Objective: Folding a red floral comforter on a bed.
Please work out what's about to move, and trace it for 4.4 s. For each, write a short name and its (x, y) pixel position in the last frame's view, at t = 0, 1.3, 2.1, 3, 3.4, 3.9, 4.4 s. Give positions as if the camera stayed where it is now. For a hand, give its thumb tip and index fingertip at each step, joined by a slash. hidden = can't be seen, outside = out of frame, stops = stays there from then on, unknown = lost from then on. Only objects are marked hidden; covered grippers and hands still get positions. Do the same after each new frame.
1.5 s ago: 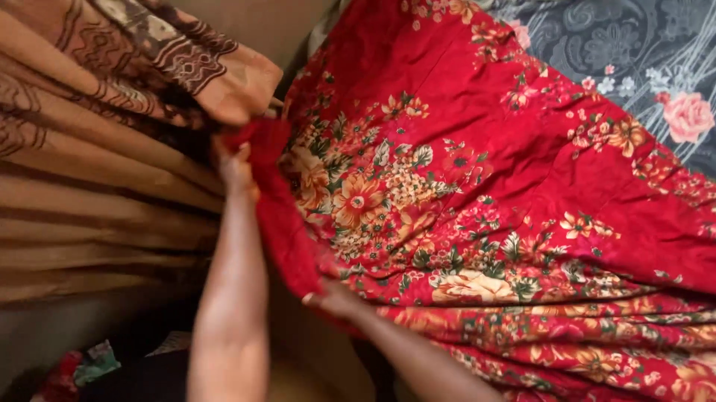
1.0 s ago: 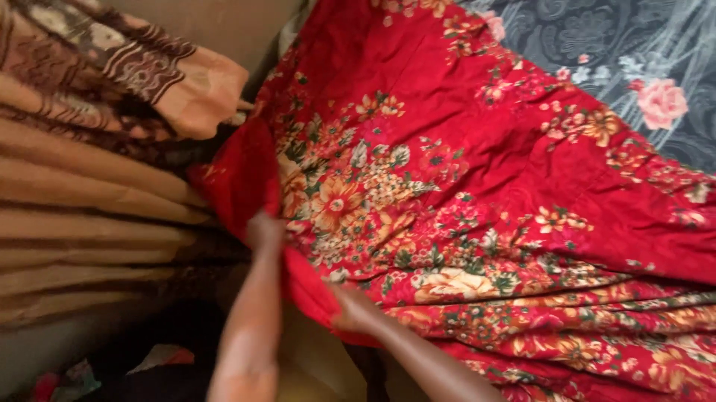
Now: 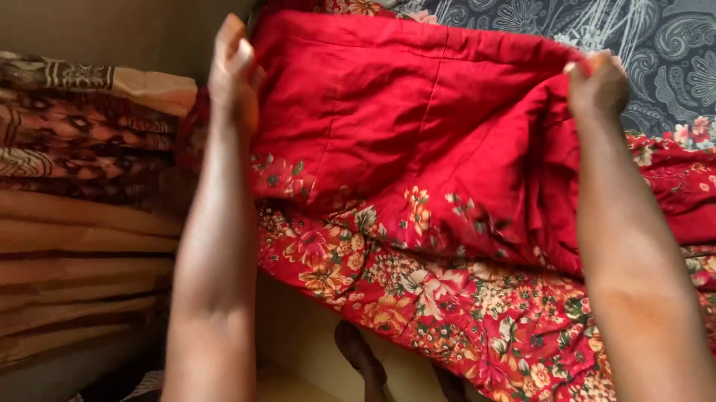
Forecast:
red floral comforter: (470, 212) (405, 203) (365, 144) (432, 210) (480, 252) (534, 279) (535, 300)
left hand: (247, 51)/(236, 38) (210, 198)/(232, 184) (246, 147)/(254, 145) (270, 176)/(284, 172) (385, 249)/(397, 250) (460, 293)/(469, 287) (489, 309)/(497, 306)
right hand: (567, 76)/(590, 70) (339, 68)/(350, 74) outside (501, 177)/(519, 171) (575, 166)/(592, 163) (624, 313)/(688, 287) (690, 398)/(688, 386)

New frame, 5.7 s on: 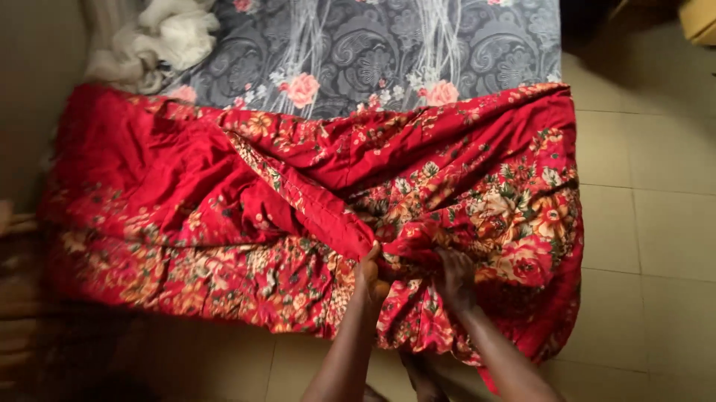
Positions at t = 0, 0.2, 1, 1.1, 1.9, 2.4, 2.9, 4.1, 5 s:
red floral comforter: (330, 218) (335, 231) (367, 240) (382, 236) (482, 227) (493, 210) (523, 192) (600, 144) (595, 143)
left hand: (375, 242)/(384, 244) (369, 241)/(379, 242) (432, 279)/(411, 281) (425, 275)/(417, 275) (564, 255)/(519, 249) (518, 235)/(488, 233) (573, 202)/(553, 191) (598, 175)/(595, 175) (619, 186)/(601, 194)
right hand: (434, 270)/(438, 246) (446, 275)/(452, 250) (461, 330)/(452, 308) (480, 325)/(473, 303) (598, 257)/(569, 252) (633, 274)/(589, 263) (629, 173)/(620, 178) (694, 134)/(669, 147) (675, 82)/(640, 78)

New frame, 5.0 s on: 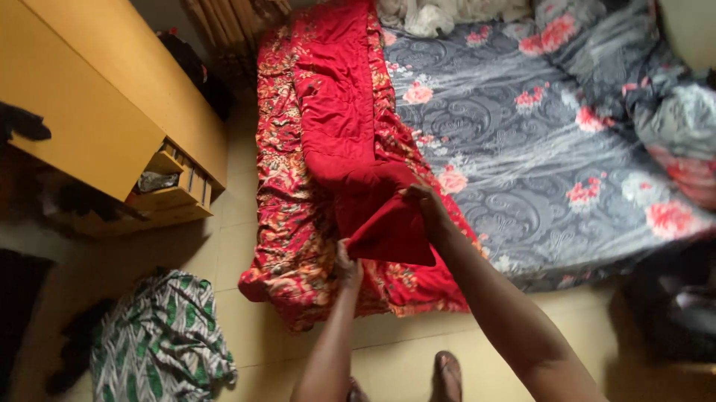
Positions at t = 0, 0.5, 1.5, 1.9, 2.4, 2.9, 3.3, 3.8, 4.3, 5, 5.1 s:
red floral comforter: (341, 162) (334, 170) (341, 161) (346, 163) (350, 164) (345, 173) (353, 167) (343, 172) (342, 171) (347, 174) (346, 176)
left hand: (359, 245)/(351, 239) (324, 267)/(313, 258) (301, 284)/(304, 255) (304, 274)/(306, 255) (326, 303)/(331, 275) (324, 292)/(317, 280) (353, 315)/(351, 292) (324, 304)/(323, 288) (322, 306)/(325, 290) (309, 319)/(307, 303) (308, 329)/(304, 314)
right hand: (404, 190)/(406, 174) (420, 202)/(420, 196) (430, 208)/(428, 208) (441, 175)/(438, 181) (452, 225)/(461, 229) (468, 189)/(470, 198) (492, 223)/(495, 229) (463, 213)/(462, 215) (458, 250)/(469, 245) (460, 258)/(469, 257) (456, 264)/(467, 265)

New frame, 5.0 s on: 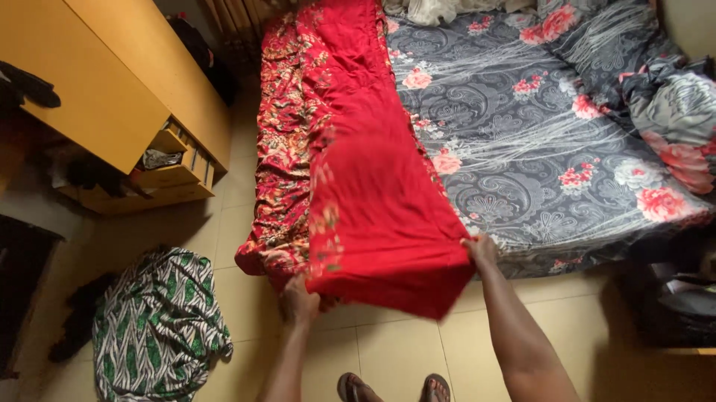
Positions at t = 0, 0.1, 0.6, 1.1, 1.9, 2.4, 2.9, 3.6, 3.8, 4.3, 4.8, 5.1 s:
red floral comforter: (349, 156) (348, 158) (346, 158) (346, 169) (353, 171) (346, 165) (340, 156) (338, 149) stops
left hand: (310, 292)/(308, 277) (309, 303)/(305, 289) (317, 286)/(308, 271) (339, 337)/(336, 319) (348, 355)/(344, 338) (346, 331)/(342, 314) (305, 237)/(306, 240) (320, 221)/(319, 221) (310, 221)/(308, 222) (301, 213)/(307, 221) (327, 222)/(322, 231) (325, 206)/(327, 213)
right hand: (461, 238)/(470, 238) (457, 245)/(468, 246) (468, 219)/(462, 219) (479, 259)/(481, 263) (491, 276)/(498, 275) (476, 290)/(479, 288) (424, 215)/(433, 213) (434, 199)/(443, 203) (438, 196)/(447, 199) (450, 192)/(456, 199) (442, 200)/(447, 201) (450, 189)/(454, 190)

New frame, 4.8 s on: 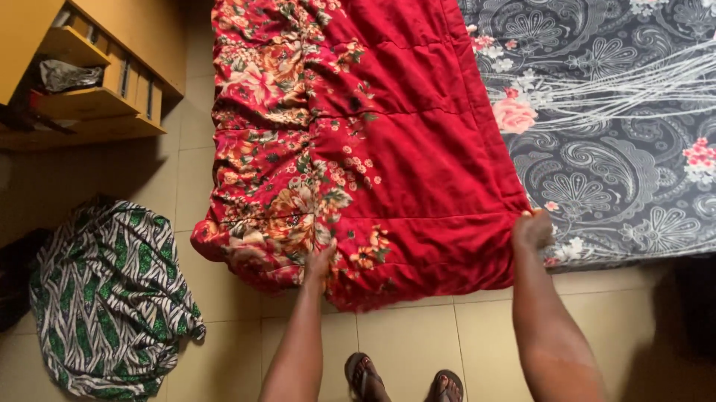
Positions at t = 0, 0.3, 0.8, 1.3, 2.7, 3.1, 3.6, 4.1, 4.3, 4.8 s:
red floral comforter: (356, 134) (359, 128) (367, 125) (339, 121) (298, 102) (312, 73) (306, 48) outside outside outside
left hand: (335, 242)/(327, 248) (332, 222)/(335, 224) (345, 235)/(333, 232) (269, 234)/(264, 231) (244, 230)/(231, 217) (280, 212)/(279, 190) (279, 175)/(289, 163) (242, 52)/(241, 51) (245, 26)/(238, 28) (230, 1)/(231, 13)
right hand: (526, 211)/(535, 211) (551, 199)/(557, 201) (381, 259)/(399, 225) (368, 246)/(389, 245) (330, 245)/(337, 210) (335, 252)/(341, 215) (329, 254)/(339, 225) (311, 103)/(332, 87) (297, 90)/(327, 75) (319, 90)/(346, 78)

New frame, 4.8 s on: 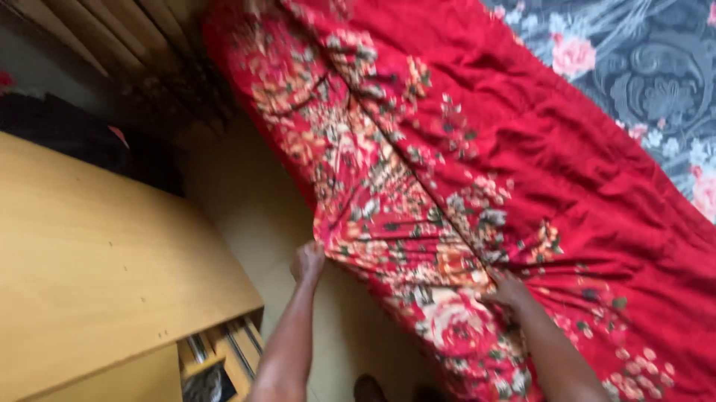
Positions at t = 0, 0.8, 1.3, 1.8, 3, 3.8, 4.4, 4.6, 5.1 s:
red floral comforter: (470, 190) (418, 94) (387, 63) (376, 34) (383, 18) (373, 34) (370, 12) outside outside
left hand: (321, 237)/(318, 242) (300, 139)/(294, 151) (272, 109)/(274, 121) (251, 107)/(247, 115) (270, 13)/outside outside outside outside outside
right hand: (478, 295)/(488, 261) (404, 142)/(423, 107) (325, 89)/(343, 78) (289, 65)/(303, 67) outside outside outside outside outside

